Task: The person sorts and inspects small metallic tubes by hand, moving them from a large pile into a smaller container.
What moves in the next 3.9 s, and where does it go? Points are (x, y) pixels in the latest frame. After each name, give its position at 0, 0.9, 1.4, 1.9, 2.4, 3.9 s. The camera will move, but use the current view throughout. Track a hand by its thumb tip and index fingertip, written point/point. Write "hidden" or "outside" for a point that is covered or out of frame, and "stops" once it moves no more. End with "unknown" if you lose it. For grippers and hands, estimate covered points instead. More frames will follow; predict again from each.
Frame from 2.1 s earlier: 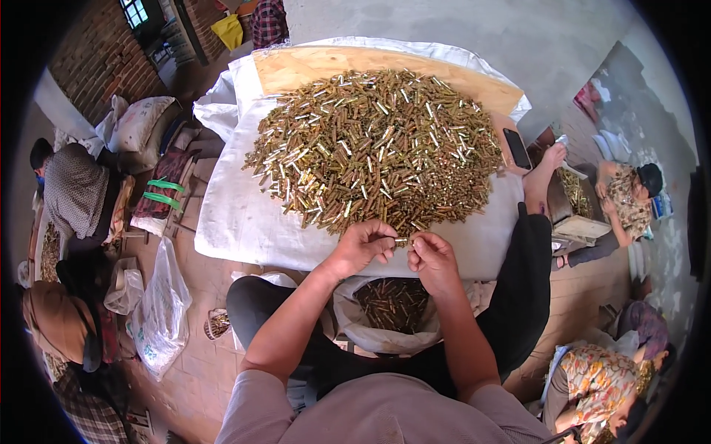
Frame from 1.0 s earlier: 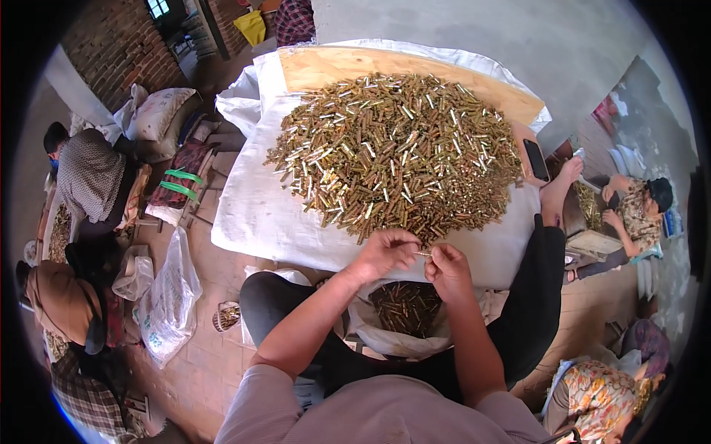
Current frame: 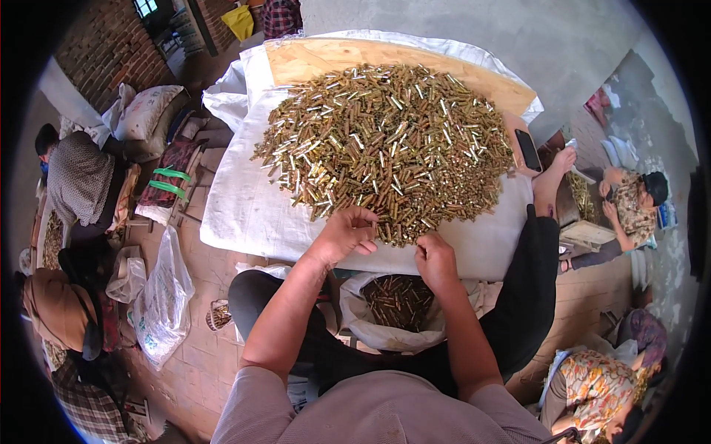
small brass-colored metal tube: (373, 225) (395, 240) (402, 245) (406, 245) (411, 250) hidden
left hand: (374, 232)/(375, 220) (390, 234)/(390, 230) (395, 236)/(393, 236) (400, 240)/(397, 241) (404, 245)/(402, 246) (363, 208)/(360, 202)
right hand: (420, 247)/(422, 246) (417, 245)/(415, 244) (417, 244)/(414, 243) (419, 244)/(417, 244) (420, 248)/(418, 248) (402, 266)/(403, 265)

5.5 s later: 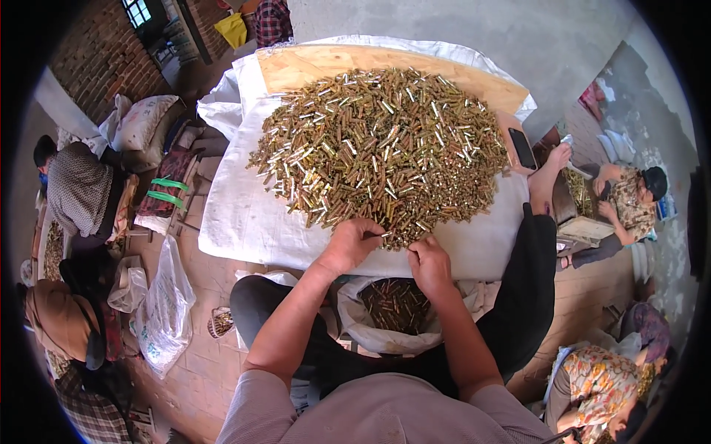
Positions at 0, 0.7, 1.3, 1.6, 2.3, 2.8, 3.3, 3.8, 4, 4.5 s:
small brass-colored metal tube: (382, 235) (399, 245) (402, 248) (412, 254) hidden hidden hidden hidden hidden hidden
small brass-colored metal tube: hidden hidden hidden hidden hidden hidden (379, 231) (397, 244) (399, 246) (402, 247)
left hand: (379, 240)/(380, 232) (390, 249)/(395, 242) (393, 250)/(397, 245) (402, 256)/(408, 251) (375, 217)/(367, 209) (364, 222)/(367, 215) (375, 235)/(379, 230) (389, 249)/(395, 243) (390, 249)/(397, 244) (395, 249)/(399, 242)

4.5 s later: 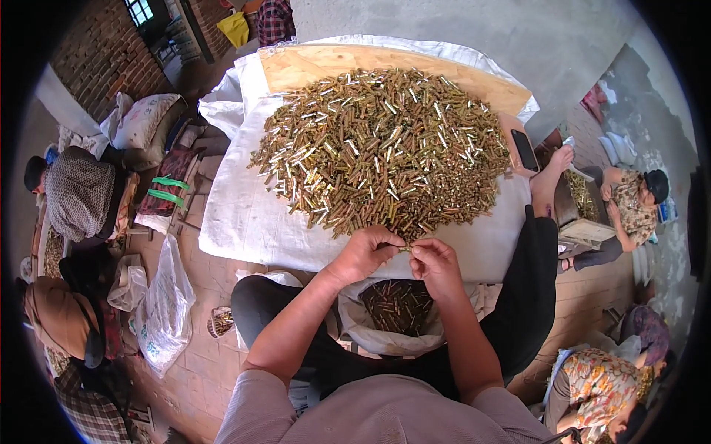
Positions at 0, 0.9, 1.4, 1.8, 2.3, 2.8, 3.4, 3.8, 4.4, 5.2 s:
small brass-colored metal tube: hidden hidden hidden hidden hidden (378, 219) (366, 221) (390, 241) (402, 247) (405, 250)
left hand: (397, 250)/(401, 244) (397, 234)/(399, 226) (388, 222)/(385, 215) (387, 229)/(385, 223) (378, 222)/(377, 216) (378, 224)/(380, 214) (366, 217)/(366, 213) (388, 228)/(390, 225) (396, 236)/(397, 236) (398, 239)/(397, 241)

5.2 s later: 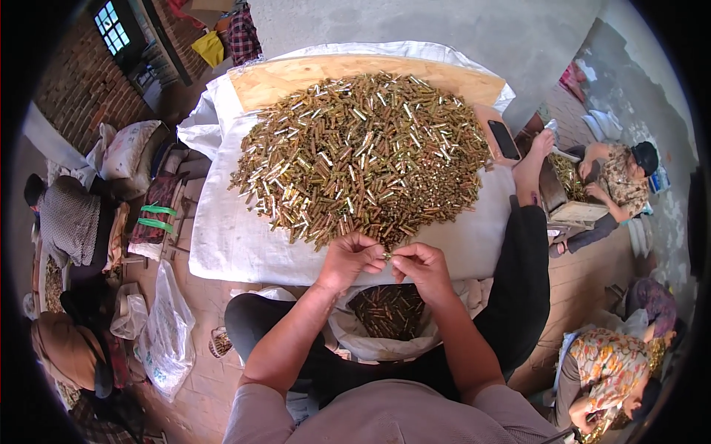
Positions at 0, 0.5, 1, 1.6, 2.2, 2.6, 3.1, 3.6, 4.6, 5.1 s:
small brass-colored metal tube: hidden hidden hidden hidden hidden (362, 241) (382, 252) (385, 254) (394, 261) hidden
left hand: (379, 246)/(378, 248) (389, 252)/(390, 253) (387, 251)/(390, 253) (364, 240)/(359, 236) (344, 237)/(339, 234) (359, 244)/(355, 239) (376, 255)/(377, 250) (379, 256)/(380, 252) (388, 256)/(389, 254) (384, 226)/(381, 219)

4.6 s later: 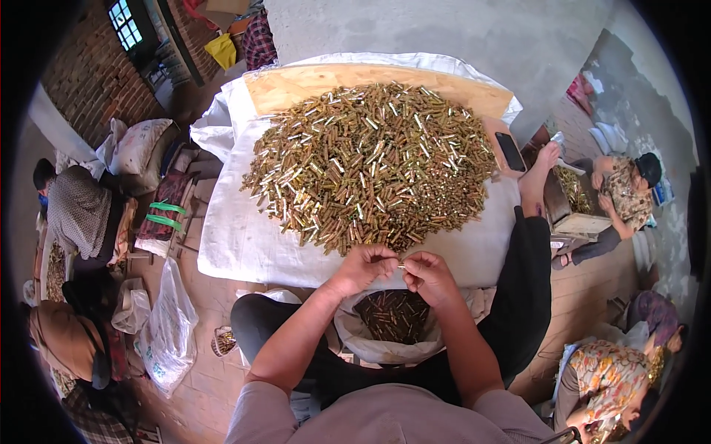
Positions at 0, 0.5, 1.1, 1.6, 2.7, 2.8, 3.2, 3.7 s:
small brass-colored metal tube: hidden hidden (369, 238) (386, 251) (402, 260) (401, 259) (381, 290) hidden
left hand: (395, 261)/(396, 259) (392, 232)/(389, 226) (366, 231)/(365, 232) (376, 243)/(377, 239) (391, 252)/(395, 253) (392, 251)/(394, 252) (366, 244)/(363, 236) (362, 248)/(358, 245)
right hand: (410, 262)/(409, 263) (403, 277)/(402, 275) (416, 248)/(415, 245) (405, 253)/(404, 255) (413, 255)/(409, 257) (413, 255)/(408, 256) (397, 283)/(395, 284) (409, 264)/(409, 259)

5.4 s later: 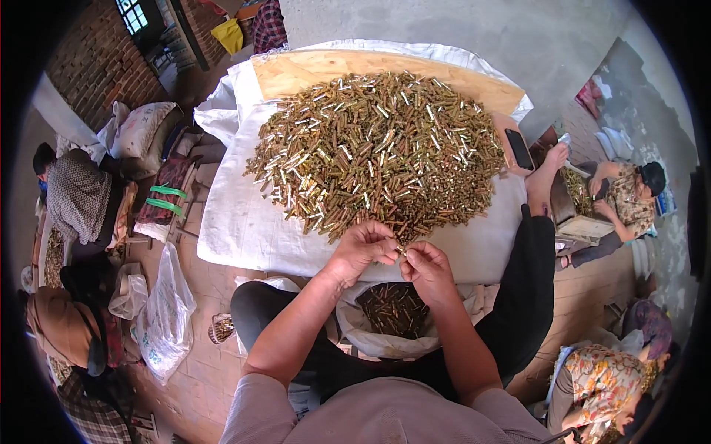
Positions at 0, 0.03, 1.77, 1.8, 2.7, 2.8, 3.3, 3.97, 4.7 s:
small brass-colored metal tube: hidden hidden hidden hidden (374, 232) (375, 236) (391, 252) (398, 256) (407, 252)
left hand: (393, 240)/(392, 236) (393, 241)/(392, 236) (365, 255)/(364, 249) (365, 256)/(364, 250) (378, 241)/(378, 233) (379, 239)/(379, 232) (386, 243)/(386, 242) (391, 247)/(391, 246) (396, 245)/(398, 244)
right hand: (412, 252)/(408, 250) (412, 252)/(408, 250) (403, 264)/(403, 259) (403, 263)/(403, 258) (399, 263)/(399, 260) (399, 264)/(399, 260) (403, 256)/(403, 251) (410, 253)/(406, 252) (418, 250)/(413, 248)

